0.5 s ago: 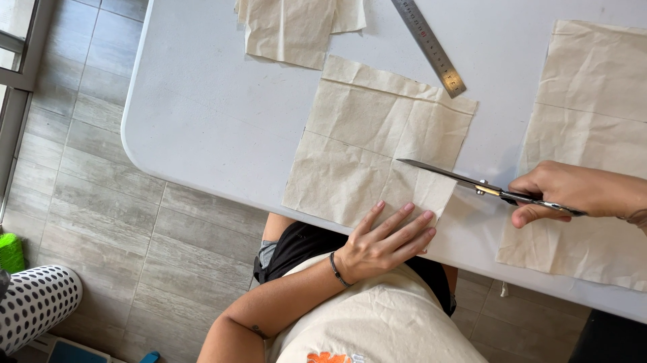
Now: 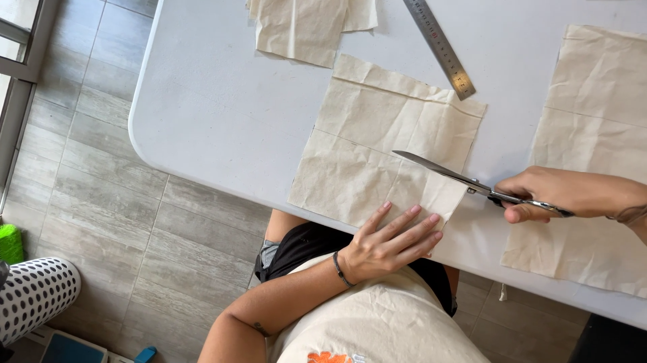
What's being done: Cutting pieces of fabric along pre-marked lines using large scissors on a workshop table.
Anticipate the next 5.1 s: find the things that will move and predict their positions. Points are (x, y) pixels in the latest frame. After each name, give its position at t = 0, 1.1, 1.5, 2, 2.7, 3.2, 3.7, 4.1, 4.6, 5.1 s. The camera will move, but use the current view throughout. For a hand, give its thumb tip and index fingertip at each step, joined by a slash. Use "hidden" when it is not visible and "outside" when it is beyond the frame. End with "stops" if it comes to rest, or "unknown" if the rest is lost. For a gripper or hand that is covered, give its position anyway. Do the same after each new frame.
large metal scissors: (479, 188) (477, 184) (466, 180) (461, 177) (462, 178) (447, 173) (445, 173) (442, 172) (422, 163) (420, 166)
left hand: (434, 242)/(442, 232) (430, 263)/(429, 218) (417, 231)/(402, 178) (418, 234)/(402, 179) stops
right hand: (495, 217)/(531, 214) (493, 219)/(528, 200) (487, 213)/(517, 200) (480, 211)/(514, 193) (477, 212)/(516, 197) (466, 207)/(498, 189) (461, 206)/(495, 190) (459, 203)/(494, 189) (437, 196)/(473, 184) (435, 194)/(478, 181)

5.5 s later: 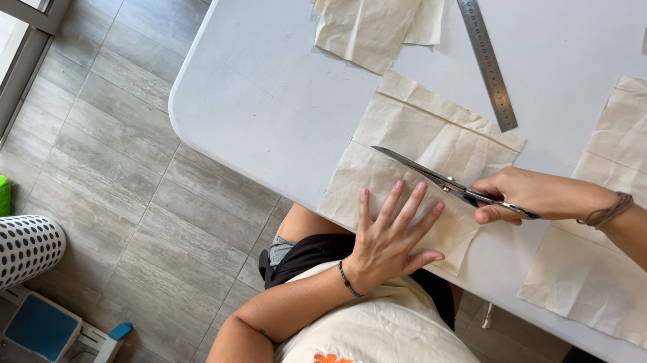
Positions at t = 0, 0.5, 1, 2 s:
large metal scissors: (453, 187) (435, 178) (433, 178) (416, 167)
right hand: (467, 220)/(503, 214) (447, 211)/(488, 200) (443, 209)/(489, 198) (429, 202)/(469, 184)

